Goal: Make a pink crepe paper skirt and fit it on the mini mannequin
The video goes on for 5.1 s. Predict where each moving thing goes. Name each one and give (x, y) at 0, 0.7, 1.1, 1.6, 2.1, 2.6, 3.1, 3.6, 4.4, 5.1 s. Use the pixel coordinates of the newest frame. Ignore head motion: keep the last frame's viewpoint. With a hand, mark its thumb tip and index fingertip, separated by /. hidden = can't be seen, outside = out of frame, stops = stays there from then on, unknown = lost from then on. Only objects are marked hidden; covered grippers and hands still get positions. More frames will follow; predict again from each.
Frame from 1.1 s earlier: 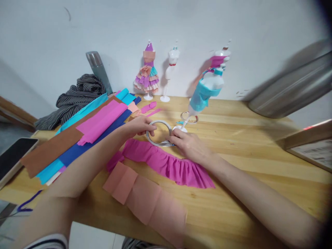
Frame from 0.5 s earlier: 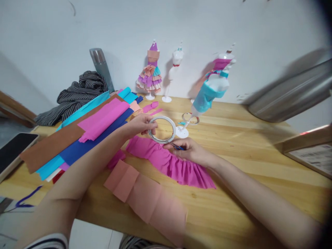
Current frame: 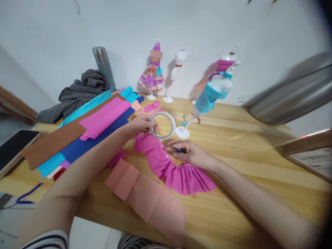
white double-sided tape roll: (162, 125) (163, 128) (162, 140) (173, 156) (176, 135) (173, 129) stops
blue-handled thread snips: (177, 149) (183, 142) (182, 136) (184, 139) (186, 142) (189, 146) (185, 143) (185, 142) (183, 140) (178, 140)
pink pleated crepe paper ruffle: (171, 170) (177, 167) (177, 172) (177, 175) (175, 172) stops
left hand: (159, 123)/(156, 126) (161, 124)/(157, 130) (165, 133)/(161, 138) (177, 151)/(170, 151) (172, 136)/(165, 139) (168, 130)/(162, 133) (166, 128)/(161, 131) (166, 127)/(162, 132) (166, 126)/(160, 130) (166, 127)/(162, 132)
right hand: (169, 154)/(163, 153) (178, 152)/(172, 146) (170, 136)/(173, 139) (152, 137)/(150, 137) unknown

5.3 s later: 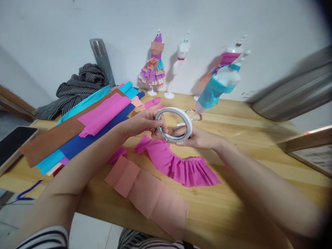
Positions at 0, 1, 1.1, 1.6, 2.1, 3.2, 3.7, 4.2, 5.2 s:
white double-sided tape roll: (174, 124) (172, 124) (172, 121) (173, 122) (160, 162) (155, 188) (157, 167) (154, 169) (149, 171)
blue-handled thread snips: (178, 137) (173, 140) (174, 141) (173, 137) (168, 137) (167, 142) (173, 142) (171, 141) (169, 135)
pink pleated crepe paper ruffle: (176, 168) (176, 168) (176, 168) (176, 168) (181, 169) (183, 169) (186, 170) (185, 170) (189, 172)
left hand: (167, 123)/(163, 129) (166, 122)/(160, 125) (165, 119)/(160, 122) (163, 120)/(161, 125) (161, 151)/(158, 158) (159, 188)/(149, 183) (158, 167)/(152, 170) unknown

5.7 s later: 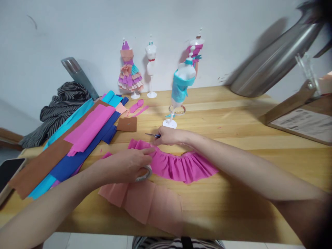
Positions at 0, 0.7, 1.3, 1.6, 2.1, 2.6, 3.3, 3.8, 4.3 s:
white double-sided tape roll: (142, 174) (143, 174) (142, 174) (142, 174) (143, 174) (143, 173) (121, 159) (118, 150) (120, 148)
blue-handled thread snips: (154, 136) (152, 130) (153, 139) (154, 139) (155, 140) (155, 139) (162, 144) (164, 142) (167, 141)
pink pleated crepe paper ruffle: (173, 166) (174, 166) (173, 167) (173, 167) (173, 167) (173, 167) (175, 170) (175, 172) (174, 172)
left hand: (145, 170)/(143, 172) (146, 171)/(144, 174) (144, 170)/(144, 173) (144, 170)/(142, 174) (143, 171)/(142, 173) (142, 171)/(140, 176) (130, 153)/(128, 160) (128, 145)/(129, 150) (129, 144)/(131, 149)
right hand: (155, 145)/(159, 144) (150, 143)/(153, 143) (152, 145)/(151, 147) (151, 143)/(153, 146) (153, 146)/(152, 148) (156, 144)/(156, 145) (159, 149)/(166, 146) (162, 147)/(170, 144) (161, 147)/(167, 145)

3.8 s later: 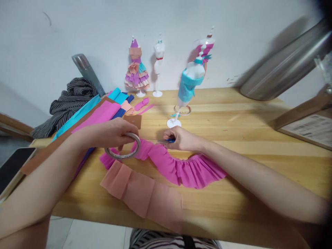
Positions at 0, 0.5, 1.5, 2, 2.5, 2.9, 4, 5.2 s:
white double-sided tape roll: (122, 145) (124, 143) (134, 117) (150, 113) (156, 119) (151, 109) (194, 136) (224, 114)
blue-handled thread snips: (168, 140) (171, 139) (183, 135) (186, 136) (187, 134) (202, 116) (220, 129) (276, 132)
pink pleated crepe paper ruffle: (177, 170) (176, 170) (180, 165) (183, 164) (178, 164) (180, 167) stops
left hand: (133, 140)/(133, 146) (134, 140)/(135, 144) (144, 110)/(143, 106) (159, 109)/(163, 106) (167, 118)/(170, 116) (159, 94)/(165, 92) unknown
right hand: (165, 145)/(173, 143) (165, 145)/(171, 143) (176, 141)/(177, 144) (181, 139)/(185, 142) (175, 137)/(187, 135) (183, 122)/(188, 123) (201, 133)/(194, 142) (220, 128)/(222, 121)

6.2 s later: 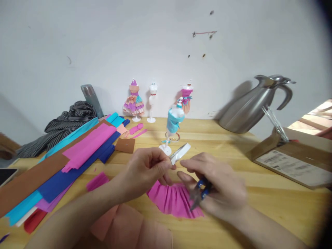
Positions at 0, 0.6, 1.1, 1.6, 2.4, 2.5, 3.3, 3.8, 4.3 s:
white double-sided tape roll: (179, 154) (178, 158) (180, 159) (178, 158) (179, 158) (175, 155) (124, 89) (165, 116) (182, 136)
blue-handled thread snips: (200, 192) (181, 187) (185, 186) (201, 171) (205, 158) (214, 142) (219, 126) (199, 155) (193, 161)
strip of white tape: hidden hidden hidden hidden hidden (191, 147) (178, 125) (159, 167) (172, 166)
left hand: (174, 162)/(170, 171) (172, 166)/(167, 176) (176, 169)/(170, 178) (173, 166)/(168, 173) (172, 166)/(166, 173) (171, 162)/(165, 168) (113, 111)/(108, 118) (145, 137)/(141, 144) (165, 153)/(165, 161)
right hand: (186, 168)/(181, 169) (181, 170)/(172, 168) (184, 170)/(178, 178) (183, 169)/(186, 175) (190, 157)/(195, 162) (198, 145)/(204, 148) (205, 133)/(210, 135) (199, 156)/(191, 154) (187, 161)/(184, 163)

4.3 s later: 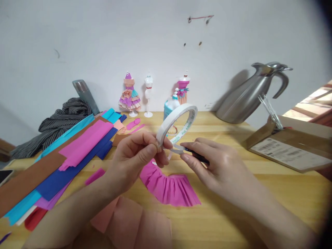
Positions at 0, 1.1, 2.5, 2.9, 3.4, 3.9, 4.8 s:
white double-sided tape roll: (177, 127) (179, 130) (149, 93) (151, 95) (152, 95) (152, 99) (139, 118)
blue-handled thread snips: (189, 152) (189, 154) (169, 164) (176, 157) (178, 151) (172, 154) (177, 161)
pink pleated crepe paper ruffle: (164, 188) (164, 188) (165, 185) (166, 176) (169, 169) (161, 154) (153, 174)
strip of white tape: (167, 158) (171, 164) (181, 176) (196, 166) (190, 163) (162, 154) (179, 167)
left hand: (160, 145)/(160, 153) (162, 147)/(161, 154) (121, 130)/(122, 138) (119, 131)/(124, 139) (121, 131)/(123, 141) (121, 134)/(127, 141) (135, 125)/(131, 131)
right hand: (183, 153)/(180, 154) (183, 154)/(182, 158) (173, 169)/(174, 168) (174, 163)/(179, 165) (170, 160)/(177, 165) (165, 156)/(162, 152) (164, 168)/(157, 161)

